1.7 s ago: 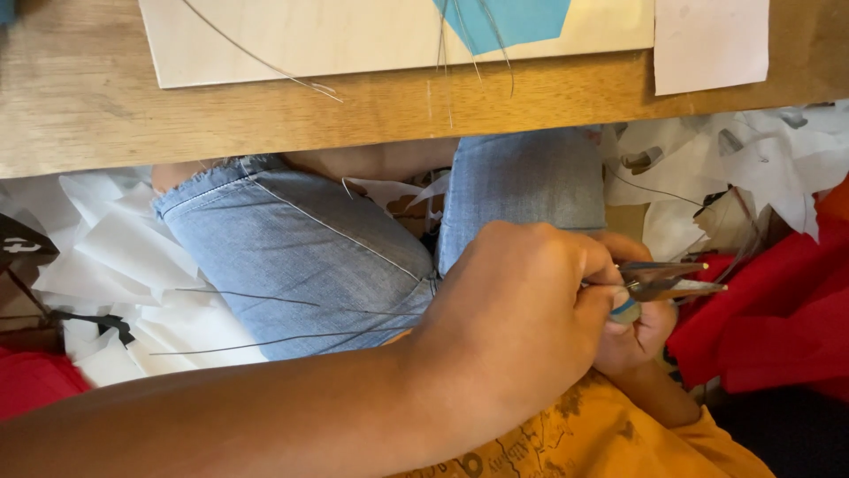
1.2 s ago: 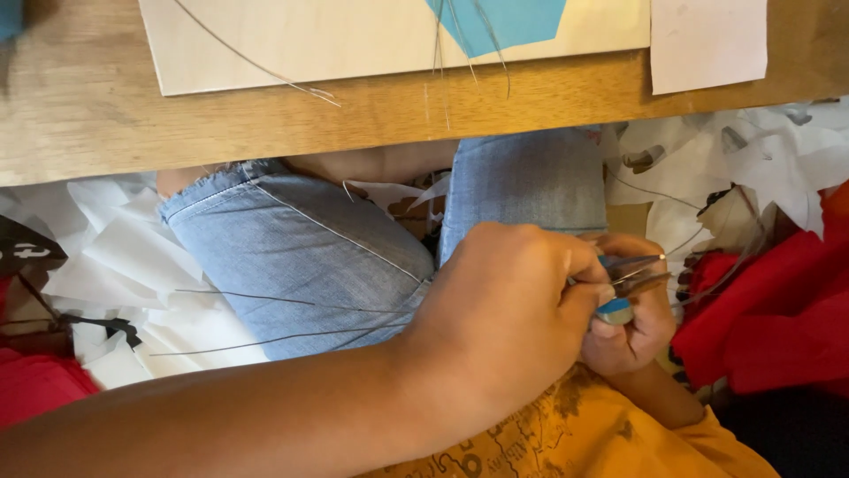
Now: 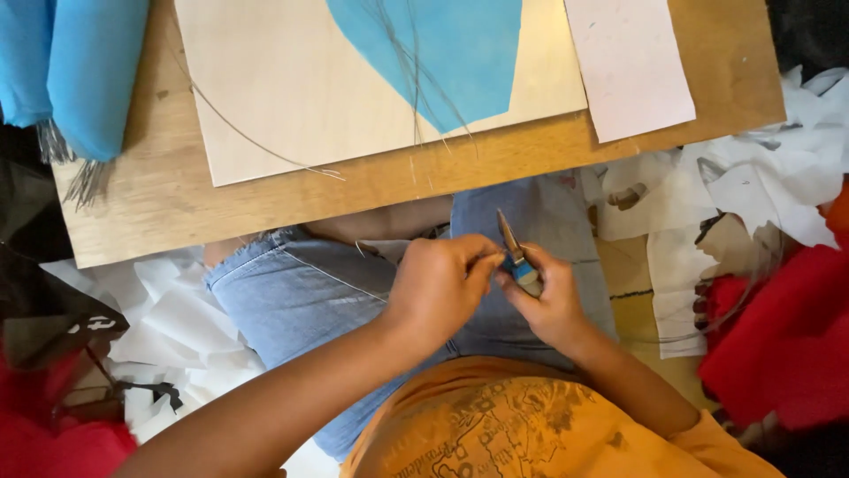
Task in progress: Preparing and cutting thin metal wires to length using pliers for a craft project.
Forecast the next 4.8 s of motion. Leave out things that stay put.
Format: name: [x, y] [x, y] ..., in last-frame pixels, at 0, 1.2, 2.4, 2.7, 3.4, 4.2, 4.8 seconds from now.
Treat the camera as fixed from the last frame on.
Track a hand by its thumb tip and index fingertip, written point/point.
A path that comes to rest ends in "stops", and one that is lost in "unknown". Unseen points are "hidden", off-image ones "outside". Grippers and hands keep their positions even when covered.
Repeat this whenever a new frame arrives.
needle-nose pliers with blue and grey handles: [519, 260] [516, 339] [517, 326] [735, 141] [668, 19] stops
bunch of thin metal wires: hidden hidden [528, 259] [504, 227] [505, 243] [486, 223] [439, 190]
left hand: [493, 263]/[498, 261] [503, 260]/[542, 243] [526, 252]/[551, 247] [478, 208]/[490, 201] [490, 225]/[502, 211] [519, 237]/[523, 236] [433, 190]/[440, 176]
right hand: [494, 277]/[500, 262] [501, 352]/[497, 342] [501, 352]/[521, 322] [715, 176]/[714, 167] [560, 94]/[551, 74] [470, 209]/[471, 205] [500, 209]/[487, 188]

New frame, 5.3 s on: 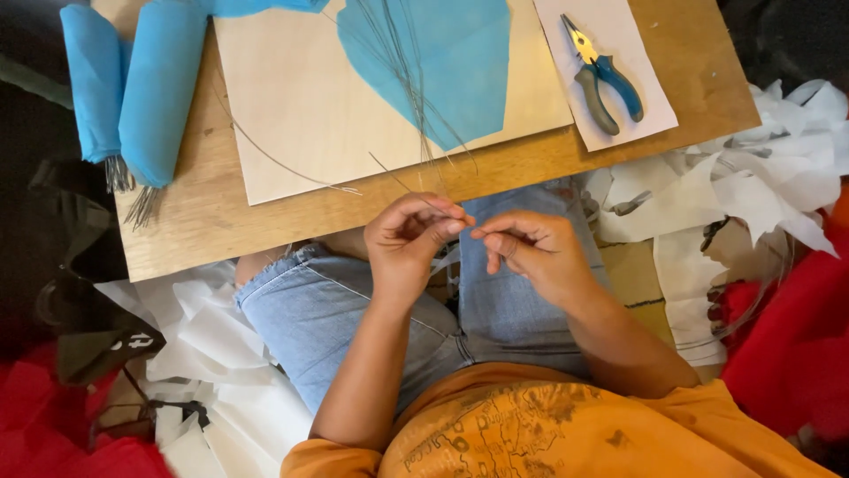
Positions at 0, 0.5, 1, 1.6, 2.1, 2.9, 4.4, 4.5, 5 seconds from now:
bunch of thin metal wires: [458, 219] [437, 223] [434, 227] [434, 221] [434, 213] [456, 210] [441, 205] [442, 205] [425, 197]
left hand: [463, 222]/[449, 203] [394, 196]/[392, 186] [384, 191]/[381, 177] [393, 187]/[383, 164] [408, 200]/[381, 183] [471, 217]/[459, 205] [447, 205]/[439, 197] [454, 209]/[442, 198] [448, 202]/[420, 192]
right hand: [490, 239]/[481, 234] [495, 261]/[486, 258] [490, 265]/[480, 262] [492, 260]/[484, 253] [500, 250]/[491, 243] [498, 236]/[489, 231] [492, 239]/[483, 241] [492, 238]/[483, 240] [502, 228]/[494, 232]

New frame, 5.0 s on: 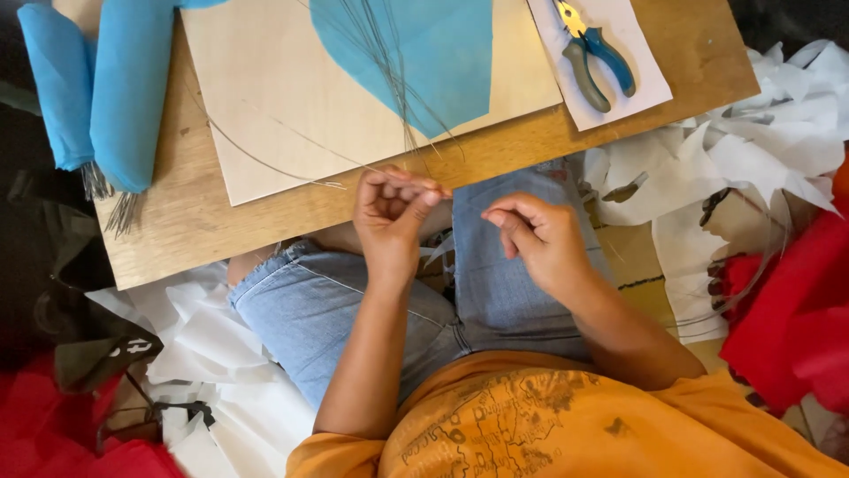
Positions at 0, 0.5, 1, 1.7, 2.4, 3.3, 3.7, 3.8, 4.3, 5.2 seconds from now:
bunch of thin metal wires: [411, 186] [406, 179] [437, 176] [420, 148] [392, 94] [344, 22] [348, 9] [348, 15] [354, 29] [351, 26]
left hand: [435, 190]/[404, 181] [421, 179]/[399, 163] [457, 181]/[440, 150] [425, 154]/[413, 114] [432, 141]/[417, 91] outside outside outside outside [333, 20]/[319, 20]
right hand: [493, 214]/[484, 219] [482, 234]/[475, 240] [493, 225]/[483, 230] [488, 250]/[472, 245] [475, 229]/[449, 216] [426, 128]/[388, 117] [422, 148]/[383, 128] [421, 149]/[382, 130] [418, 156]/[383, 139] [558, 114]/[535, 90]

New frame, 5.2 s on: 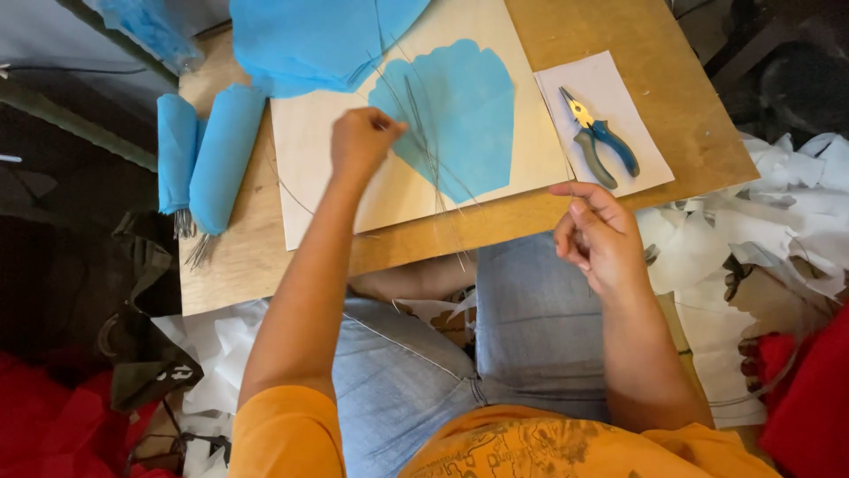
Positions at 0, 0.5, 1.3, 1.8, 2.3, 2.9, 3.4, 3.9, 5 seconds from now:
bunch of thin metal wires: [414, 133] [417, 153] [422, 143] [442, 178] [438, 175] [431, 203] [441, 206] [442, 212] [456, 213]
left hand: [401, 128]/[391, 128] [404, 143]/[403, 145] [407, 107]/[404, 108] [435, 162]/[435, 163] [459, 194]/[453, 184] [424, 194]/[423, 188] [446, 207]/[452, 209] [445, 210]/[454, 216] [467, 230]/[469, 234]
right hand: [575, 201]/[555, 183] [573, 210]/[552, 194] [538, 220]/[525, 211] [493, 247]/[497, 243] [493, 240]/[493, 247] [493, 261]/[491, 265] [484, 264]/[485, 269] [488, 283]/[487, 282] [483, 270]/[485, 274]

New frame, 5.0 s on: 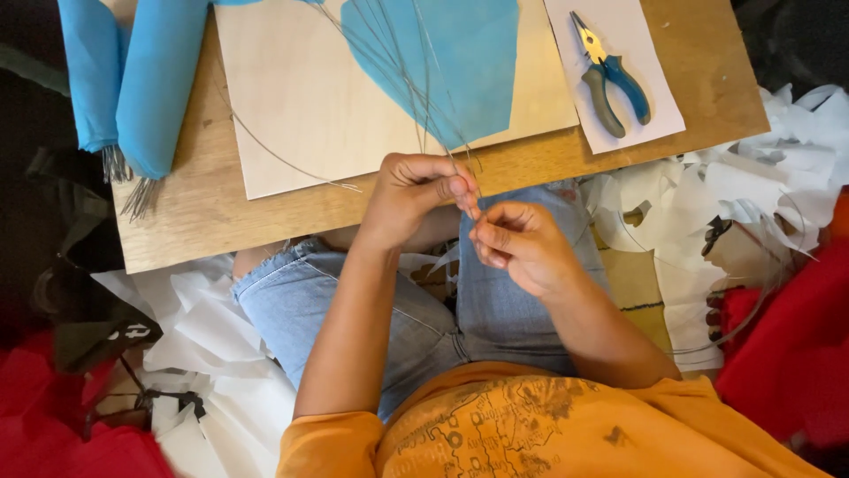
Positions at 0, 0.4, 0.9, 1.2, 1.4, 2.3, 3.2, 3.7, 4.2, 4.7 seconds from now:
bunch of thin metal wires: [451, 159] [448, 155] [453, 156] [451, 156] [442, 155] [430, 155] [426, 158] [404, 132] [406, 136] [405, 139]
left hand: [466, 182]/[469, 186] [471, 190]/[473, 195] [467, 174]/[471, 175] [465, 173]/[470, 172] [453, 168]/[458, 169] [444, 172]/[445, 165] [422, 150]/[428, 142] [376, 99]/[381, 94] [373, 104]/[374, 92] [370, 99]/[370, 90]
right hand: [480, 226]/[482, 231] [486, 239]/[484, 243] [488, 219]/[484, 221] [482, 216]/[482, 222] [482, 228]/[482, 229] [471, 226]/[474, 213] [475, 233]/[486, 226] [489, 221]/[481, 211] [493, 225]/[489, 220] [493, 234]/[487, 233]

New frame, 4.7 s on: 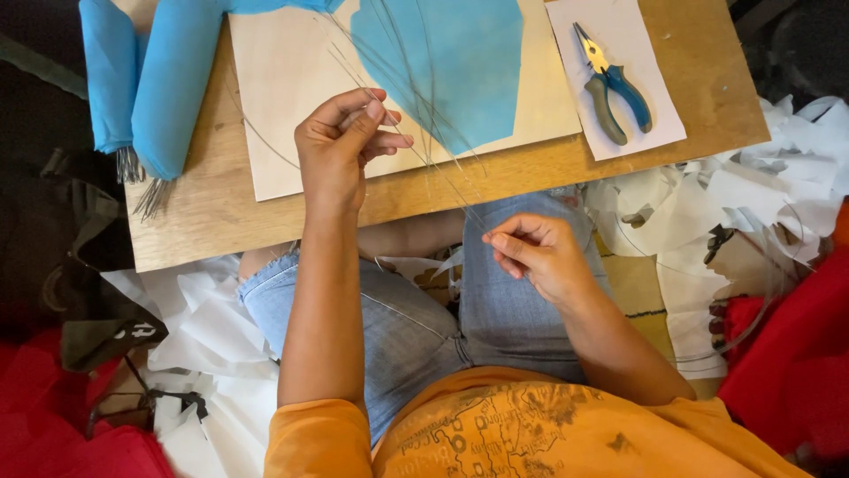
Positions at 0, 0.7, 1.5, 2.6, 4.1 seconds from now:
bunch of thin metal wires: [411, 146] [415, 163] [410, 179] [423, 183] [429, 171]
left hand: [379, 107]/[378, 98] [362, 99]/[368, 93] [410, 177]/[411, 162] [412, 167]/[410, 152] [423, 160]/[425, 151]
right hand: [495, 240]/[489, 239] [506, 266]/[500, 263] [503, 291]/[491, 273] [451, 211]/[449, 213] [447, 213]/[441, 209]

